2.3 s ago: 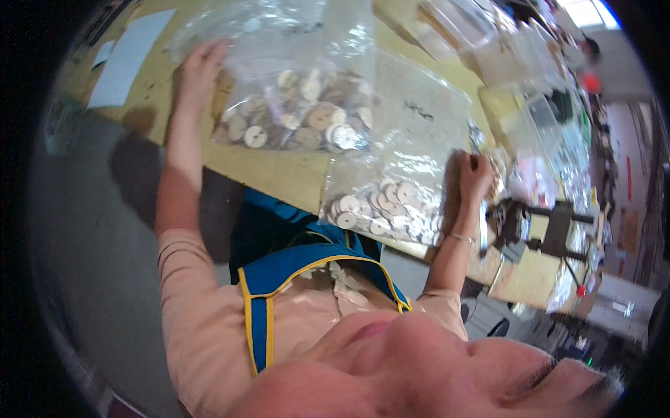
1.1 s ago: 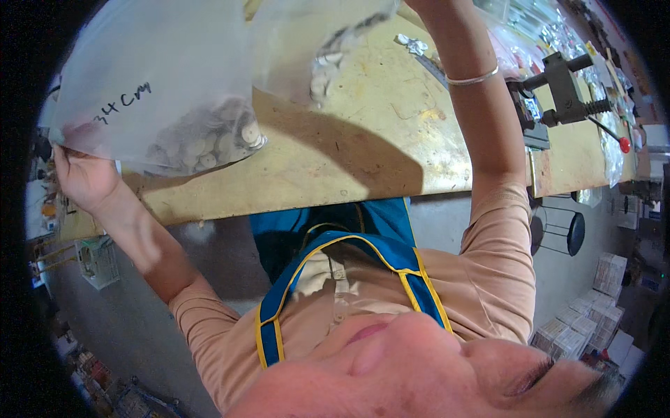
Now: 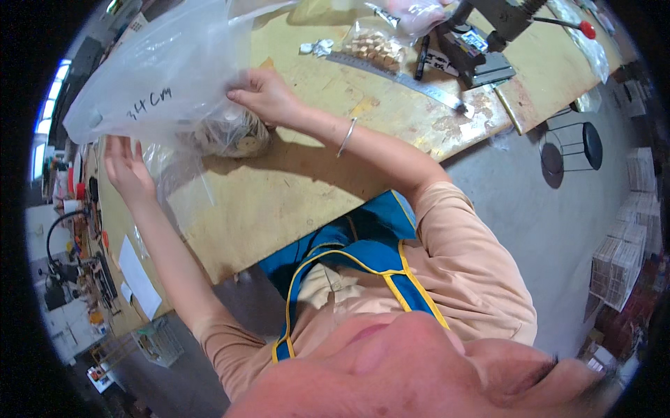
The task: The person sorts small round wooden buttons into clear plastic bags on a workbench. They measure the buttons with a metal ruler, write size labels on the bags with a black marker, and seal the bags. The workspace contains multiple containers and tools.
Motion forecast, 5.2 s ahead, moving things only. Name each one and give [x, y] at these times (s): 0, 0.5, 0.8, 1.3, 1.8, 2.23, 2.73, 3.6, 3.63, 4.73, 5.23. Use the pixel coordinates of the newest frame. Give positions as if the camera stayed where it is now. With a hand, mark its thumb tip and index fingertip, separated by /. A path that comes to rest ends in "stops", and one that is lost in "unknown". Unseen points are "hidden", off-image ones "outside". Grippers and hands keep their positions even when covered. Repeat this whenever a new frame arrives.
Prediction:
clear bag of wooden buttons marked 3.4 cm: [188, 99] [211, 108] [210, 124] [225, 149] [241, 151] [237, 151] [239, 149] [237, 152] [237, 151] [238, 156] [238, 158]
left hand: [112, 142]/[112, 133] [153, 147]/[161, 134] [168, 154]/[169, 146] [174, 169]/[174, 162] [207, 163]/[206, 159] [204, 166]/[204, 161] [203, 168]/[204, 164] [201, 170]/[202, 165] [201, 170]/[202, 165] [203, 179]/[204, 175] [203, 183]/[203, 177]
right hand: [225, 100]/[219, 90] [225, 90]/[212, 91] [237, 81]/[226, 84] [267, 89]/[260, 81] [286, 93]/[276, 83] [284, 95]/[274, 85] [281, 97]/[271, 85] [282, 99]/[271, 89] [282, 99]/[271, 90] [284, 106]/[270, 93] [283, 110]/[271, 98]

